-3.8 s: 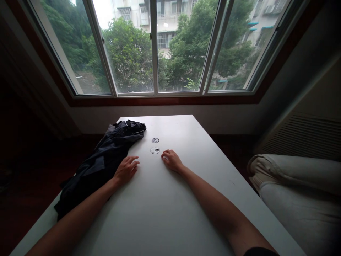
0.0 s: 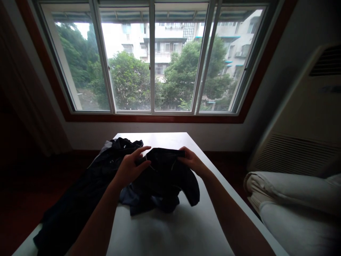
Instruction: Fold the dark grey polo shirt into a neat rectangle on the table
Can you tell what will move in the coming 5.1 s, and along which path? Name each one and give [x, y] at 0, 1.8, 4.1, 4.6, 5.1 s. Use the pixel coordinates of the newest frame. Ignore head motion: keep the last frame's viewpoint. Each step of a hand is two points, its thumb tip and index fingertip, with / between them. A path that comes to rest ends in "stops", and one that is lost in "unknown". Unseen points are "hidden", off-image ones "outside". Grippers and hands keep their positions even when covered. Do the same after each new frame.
dark grey polo shirt: [163, 179] [157, 174] hidden [178, 208] [180, 203]
left hand: [149, 161]/[149, 149] [133, 152]/[134, 151] unknown
right hand: [178, 158]/[179, 155] [201, 132]/[204, 138] unknown

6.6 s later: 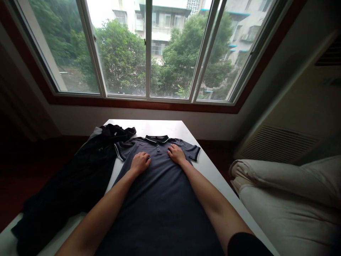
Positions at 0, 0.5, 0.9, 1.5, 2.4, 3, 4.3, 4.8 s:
dark grey polo shirt: [159, 186] [161, 192] [162, 192] [162, 193] stops
left hand: [151, 160]/[150, 158] [159, 174]/[156, 163] [161, 179]/[158, 167] [160, 178]/[158, 167] unknown
right hand: [168, 152]/[168, 148] [171, 163]/[170, 158] [195, 154]/[196, 155] [196, 157]/[198, 159] unknown

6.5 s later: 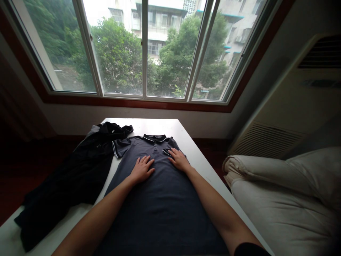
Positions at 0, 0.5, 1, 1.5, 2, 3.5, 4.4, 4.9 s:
right hand: [169, 158]/[168, 150] [170, 157]/[169, 150] [171, 155]/[173, 147] [171, 155]/[174, 150] [166, 145]/[169, 139] [183, 148]/[182, 145] [173, 151]/[174, 147] [173, 149]/[175, 145]

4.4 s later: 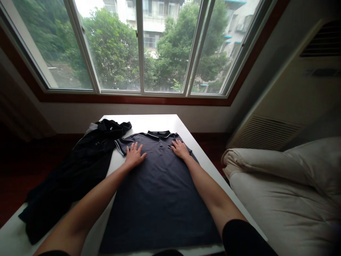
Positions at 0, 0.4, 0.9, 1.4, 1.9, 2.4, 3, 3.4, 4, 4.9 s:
left hand: [146, 154]/[142, 146] [145, 148]/[139, 143] [126, 141]/[122, 139] [124, 138]/[120, 135] [151, 144]/[151, 137] [149, 144]/[144, 138] [148, 142]/[145, 136] [149, 142]/[143, 137] [148, 144]/[146, 140] [151, 148]/[151, 143]
right hand: [171, 147]/[173, 142] [172, 145]/[173, 140] [173, 146]/[173, 141] [173, 146]/[173, 142] [173, 146]/[174, 142] [173, 146]/[173, 142] [174, 146]/[173, 142] [170, 147]/[173, 141] [174, 139]/[174, 136] [173, 137]/[175, 133]

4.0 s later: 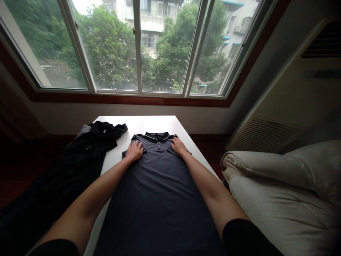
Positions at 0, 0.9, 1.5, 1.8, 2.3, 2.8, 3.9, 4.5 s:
left hand: [143, 149]/[142, 143] [147, 153]/[147, 147] [169, 210]/[175, 187] [167, 237]/[179, 210] [180, 255]/[192, 227] [240, 254]/[242, 244] [212, 241]/[213, 236] [193, 236]/[194, 233]
right hand: [171, 143]/[172, 139] [171, 141]/[173, 136] [185, 147]/[185, 142] [195, 155]/[193, 149] [200, 162]/[197, 157] [204, 163]/[200, 159] [184, 153]/[184, 148] [179, 141]/[181, 139]

